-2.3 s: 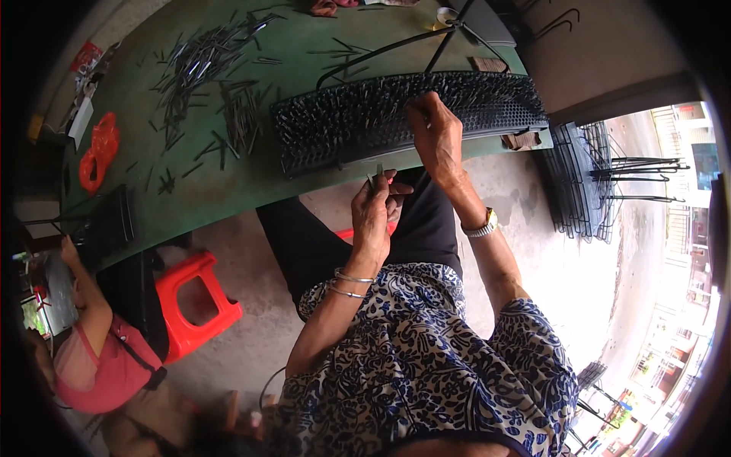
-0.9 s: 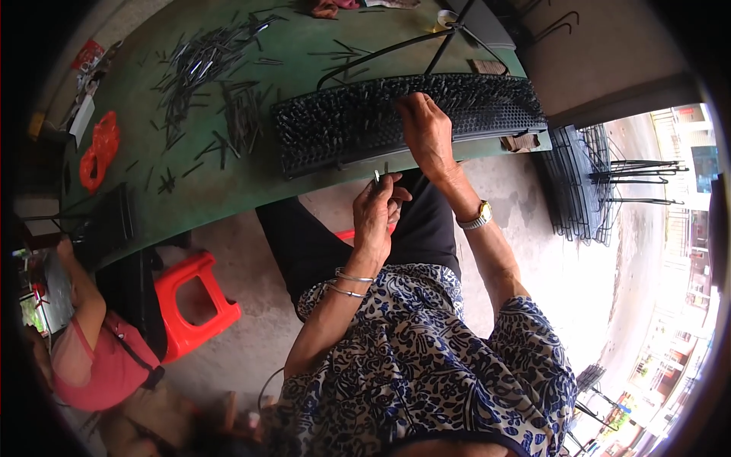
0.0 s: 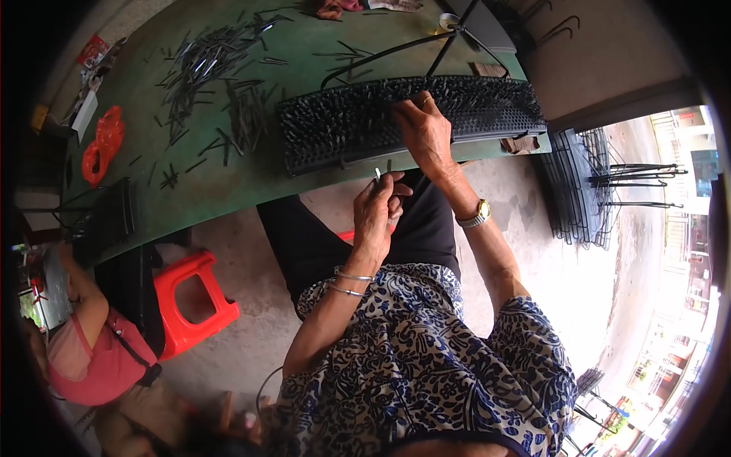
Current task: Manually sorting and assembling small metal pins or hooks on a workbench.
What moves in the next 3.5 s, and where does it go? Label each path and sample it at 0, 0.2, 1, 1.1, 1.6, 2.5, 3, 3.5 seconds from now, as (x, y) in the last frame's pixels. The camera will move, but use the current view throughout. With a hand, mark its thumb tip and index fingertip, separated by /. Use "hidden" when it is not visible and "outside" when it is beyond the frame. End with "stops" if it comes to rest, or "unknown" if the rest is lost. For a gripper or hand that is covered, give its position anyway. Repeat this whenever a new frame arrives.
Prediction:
right hand: (399, 114)/(397, 107) (401, 124)/(401, 114) (401, 119)/(399, 110) (399, 121)/(396, 112) (404, 134)/(403, 132) (376, 122)/(375, 112) (396, 138)/(399, 137) (384, 124)/(383, 114)

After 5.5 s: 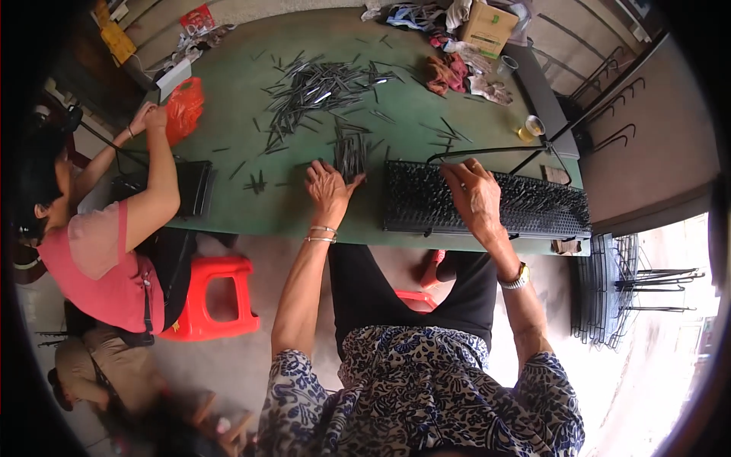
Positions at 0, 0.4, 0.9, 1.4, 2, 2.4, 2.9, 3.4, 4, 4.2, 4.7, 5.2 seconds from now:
bundle of dark metal pins: (349, 151) (353, 147) (325, 140) (315, 144) (318, 140) (322, 143) (340, 132) (339, 130) (345, 130) (325, 105) (339, 117) (346, 130)
left hand: (361, 175)/(326, 169) (367, 158)/(338, 150) (338, 157)/(331, 154) (330, 161)/(314, 155) (322, 139)/(311, 135) (321, 144)/(310, 144) (337, 129)/(341, 134) (336, 114)/(346, 122) (337, 109)/(341, 112) (347, 108)/(345, 109) (358, 128)/(345, 119) (359, 128)/(359, 135)
right hand: (449, 173)/(448, 167) (454, 139)/(456, 120) (403, 139)/(403, 135) (312, 93)/(351, 71) (341, 120)/(331, 107) (384, 118)/(384, 113) (349, 131)/(355, 127) (341, 126)/(344, 129) (353, 108)/(353, 104) (336, 105)/(352, 86) (327, 107)/(335, 99) (361, 65)/(358, 74)

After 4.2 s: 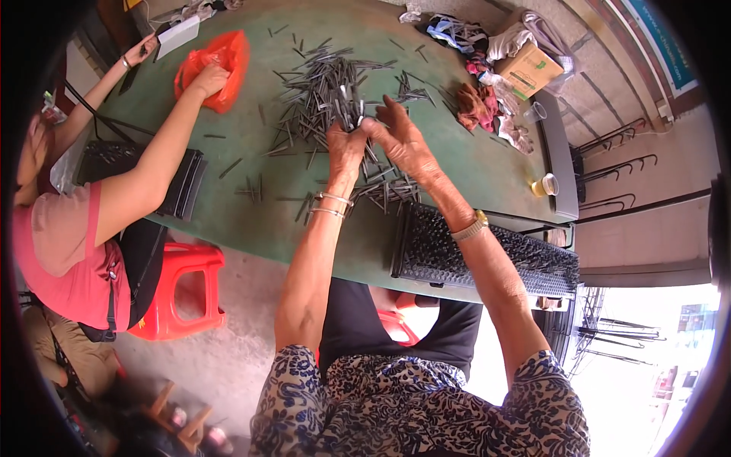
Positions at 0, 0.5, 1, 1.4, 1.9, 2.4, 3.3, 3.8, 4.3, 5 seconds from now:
bundle of dark metal pins: (347, 114) (363, 134) (362, 147) (362, 153) (322, 142) (319, 149) (343, 170) (329, 186) (327, 183) (339, 188)
left hand: (370, 122)/(367, 122) (376, 148)/(362, 133) (375, 146)/(372, 154) (357, 127)/(367, 129) (329, 118)/(328, 123) (339, 152)/(335, 166) (359, 164)/(355, 169) (331, 163)/(341, 162) (331, 162)/(337, 163) (356, 181)/(352, 177)
right hand: (367, 123)/(385, 100) (353, 121)/(362, 111) (403, 80)/(394, 88) (364, 123)/(368, 120) (356, 215)/(338, 192) (348, 134)/(352, 120) (371, 122)/(361, 123) (377, 119)/(375, 122) (345, 146)/(353, 140) (351, 163)/(351, 164)

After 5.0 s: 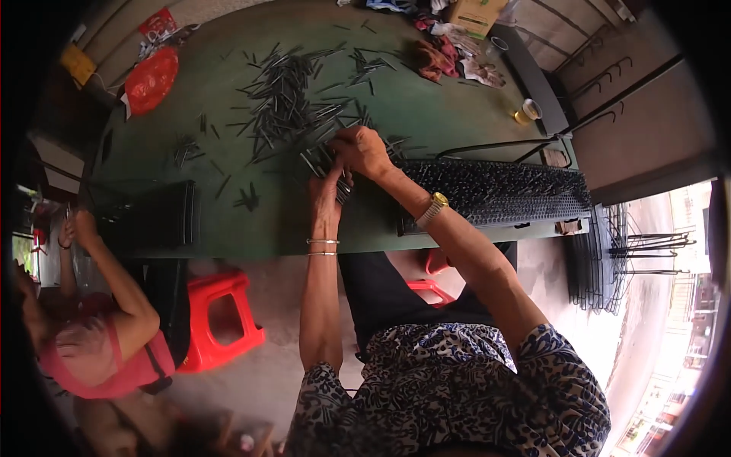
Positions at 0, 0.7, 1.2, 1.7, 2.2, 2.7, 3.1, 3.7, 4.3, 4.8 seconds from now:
bundle of dark metal pins: (329, 169) (336, 181) (338, 202) (380, 250) (392, 250) (392, 264) (418, 271) (428, 270) stops
left hand: (341, 157)/(338, 155) (349, 173)/(341, 171) (331, 178)/(332, 180) (374, 223)/(378, 227) (382, 223)/(385, 227) (393, 241)/(394, 246) (431, 251)/(433, 254) (447, 259)/(445, 259) (443, 258)/(439, 254) (443, 255)/(444, 250)
right hand: (331, 142)/(333, 144) (480, 193)/(476, 192) (436, 208)/(435, 204) (424, 212)/(423, 204) (430, 274)/(434, 257) (459, 254)/(463, 248) (441, 208)/(441, 203) (449, 254)/(447, 248) (447, 247)/(442, 241) (446, 245)/(440, 238)

